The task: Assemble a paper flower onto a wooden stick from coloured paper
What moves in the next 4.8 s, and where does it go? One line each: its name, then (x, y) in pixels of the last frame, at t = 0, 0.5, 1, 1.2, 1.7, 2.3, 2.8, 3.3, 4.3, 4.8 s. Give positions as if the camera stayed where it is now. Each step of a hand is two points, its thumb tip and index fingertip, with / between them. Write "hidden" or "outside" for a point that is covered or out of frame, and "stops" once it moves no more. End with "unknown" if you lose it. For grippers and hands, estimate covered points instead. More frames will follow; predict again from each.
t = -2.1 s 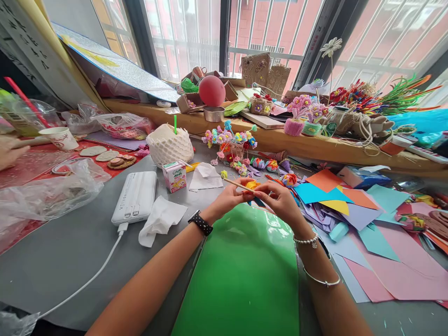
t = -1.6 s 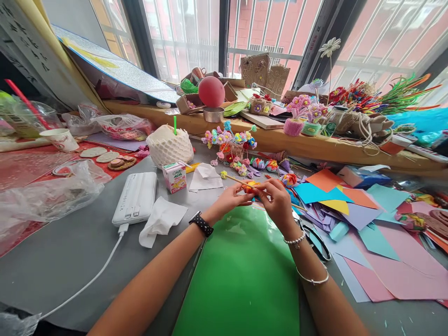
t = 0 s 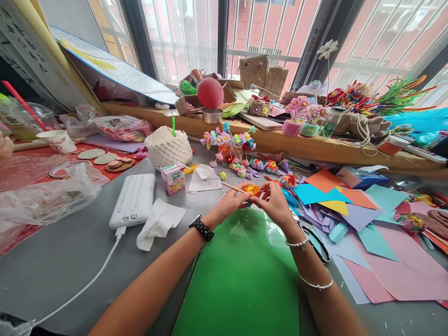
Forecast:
left hand: (254, 194)/(255, 185) (253, 193)/(254, 184) (253, 193)/(255, 183) (255, 199)/(255, 183) (256, 200)/(257, 185) (256, 203)/(258, 185) (254, 194)/(256, 182) (253, 193)/(254, 183) (249, 193)/(252, 178) (248, 194)/(251, 177)
right hand: (250, 195)/(261, 191) (255, 194)/(262, 195) (254, 196)/(259, 204) (256, 194)/(262, 204) (255, 190)/(261, 209) (253, 196)/(262, 206) (250, 197)/(263, 202) (249, 195)/(262, 200) stops

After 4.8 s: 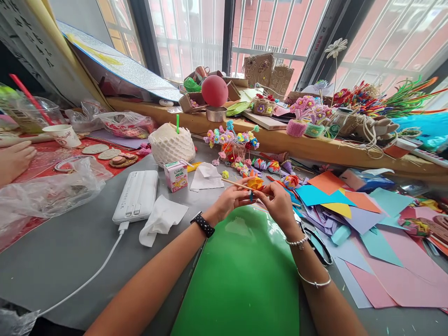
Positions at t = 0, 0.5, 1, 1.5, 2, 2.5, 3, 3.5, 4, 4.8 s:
thin wooden stick: (253, 190) (254, 191) (255, 192) (255, 192) (256, 191) (284, 185) (279, 194) (277, 194) (277, 195) (287, 183)
left hand: (251, 193)/(254, 177) (250, 194)/(254, 175) (250, 194)/(249, 170) (250, 193)/(250, 171) (250, 194)/(250, 171) (252, 195)/(254, 175) (255, 201)/(258, 177) (255, 202)/(258, 184) (254, 201)/(257, 186) (253, 196)/(253, 176)
right hand: (254, 191)/(263, 196) (254, 191)/(264, 196) (254, 192)/(265, 197) (254, 192)/(263, 196) (253, 192)/(264, 196) (261, 193)/(268, 187) (257, 199)/(258, 183) (256, 200)/(258, 189) (256, 200)/(257, 191) (268, 186)/(267, 182)

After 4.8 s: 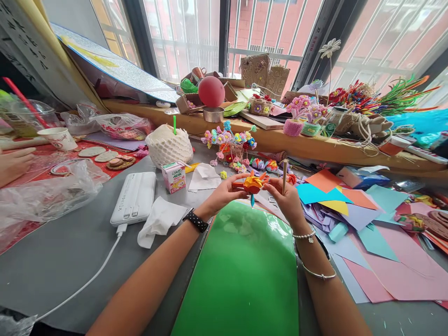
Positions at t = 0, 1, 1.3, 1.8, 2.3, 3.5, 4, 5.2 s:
orange and yellow paper flower: (253, 185) (250, 179) (249, 182) (251, 192) (249, 192) (255, 199) stops
thin wooden stick: (284, 182) (275, 188) (273, 190) (285, 195) (279, 193) (271, 192) (270, 194) (261, 206)
left hand: (251, 195)/(250, 176) (246, 185)/(244, 179) (243, 181)/(241, 186) (245, 184)/(241, 197) (245, 185)/(242, 189) (253, 196)/(250, 190) stops
right hand: (266, 185)/(264, 181) (262, 186)/(263, 196) (261, 188)/(266, 203) (263, 188)/(260, 182) (264, 185)/(261, 188) (254, 193)/(258, 192) (254, 194)/(259, 190) (255, 194)/(258, 196)

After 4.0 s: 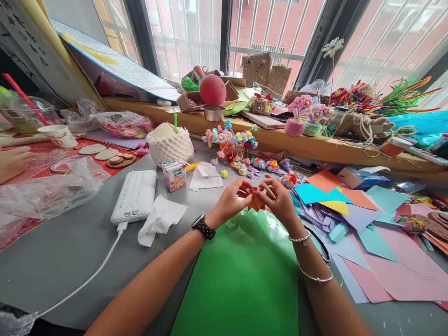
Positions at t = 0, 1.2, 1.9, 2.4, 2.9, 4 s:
orange and yellow paper flower: (256, 200) (255, 199) (254, 198) (250, 205) (250, 214) (253, 215)
thin wooden stick: (271, 193) (261, 205) (263, 209) (268, 209) (274, 195) (265, 193)
left hand: (252, 196)/(252, 190) (254, 193)/(254, 189) (254, 192)/(253, 187) (253, 196)/(253, 193) (256, 203)/(253, 199) (254, 203)/(252, 199)
right hand: (255, 193)/(259, 190) (256, 194)/(259, 195) (255, 195)/(258, 194) (254, 198)/(258, 198) stops

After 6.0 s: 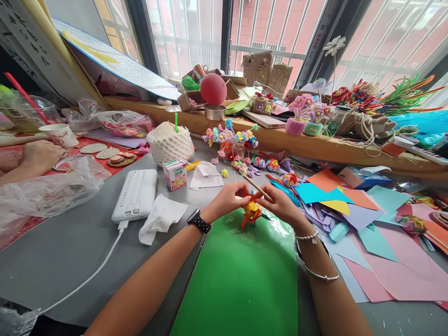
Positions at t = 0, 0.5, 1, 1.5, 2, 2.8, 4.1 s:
orange and yellow paper flower: (252, 211) (252, 212) (252, 211) (252, 211) (253, 209) (254, 207) (253, 199)
left hand: (251, 198)/(248, 198) (249, 201)/(248, 197) (248, 202)/(247, 198) (246, 204)/(248, 197) (248, 203)/(249, 197) (255, 198)/(250, 187) (260, 204)/(255, 195)
right hand: (255, 201)/(257, 200) (255, 200)/(257, 201) (254, 200)/(257, 202) (254, 201)/(256, 201) (257, 201)/(255, 200) (258, 195)/(252, 194) (259, 192)/(257, 193)

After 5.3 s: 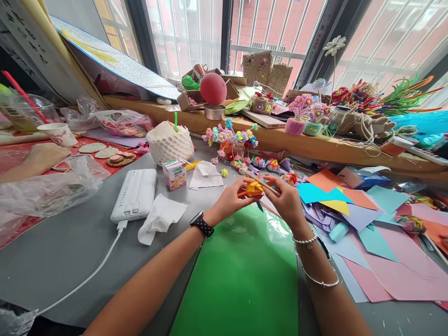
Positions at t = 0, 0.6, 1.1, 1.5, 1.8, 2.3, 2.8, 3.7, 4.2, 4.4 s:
orange and yellow paper flower: (253, 190) (253, 186) (252, 187) (253, 186) (251, 185) (249, 184) (251, 182) (253, 185) (255, 179) (255, 174)
thin wooden stick: (266, 187) (284, 179) (282, 179) (281, 179) (279, 180) (272, 181) (273, 180) (284, 174) (282, 182) (265, 194)
left hand: (260, 200)/(257, 185) (258, 197)/(258, 176) (257, 196)/(257, 177) (257, 195)/(257, 174) (255, 195)/(254, 173) (255, 192)/(252, 171) (256, 190)/(254, 172) (255, 195)/(257, 176) (252, 189)/(248, 169) (254, 189)/(244, 169)
right hand: (264, 188)/(261, 181) (271, 191)/(259, 181) (272, 193)/(258, 183) (270, 194)/(257, 180) (268, 196)/(256, 180) (265, 195)/(253, 178) (264, 193)/(254, 175) (267, 185)/(263, 175) (269, 183)/(273, 187) (265, 185)/(268, 190)

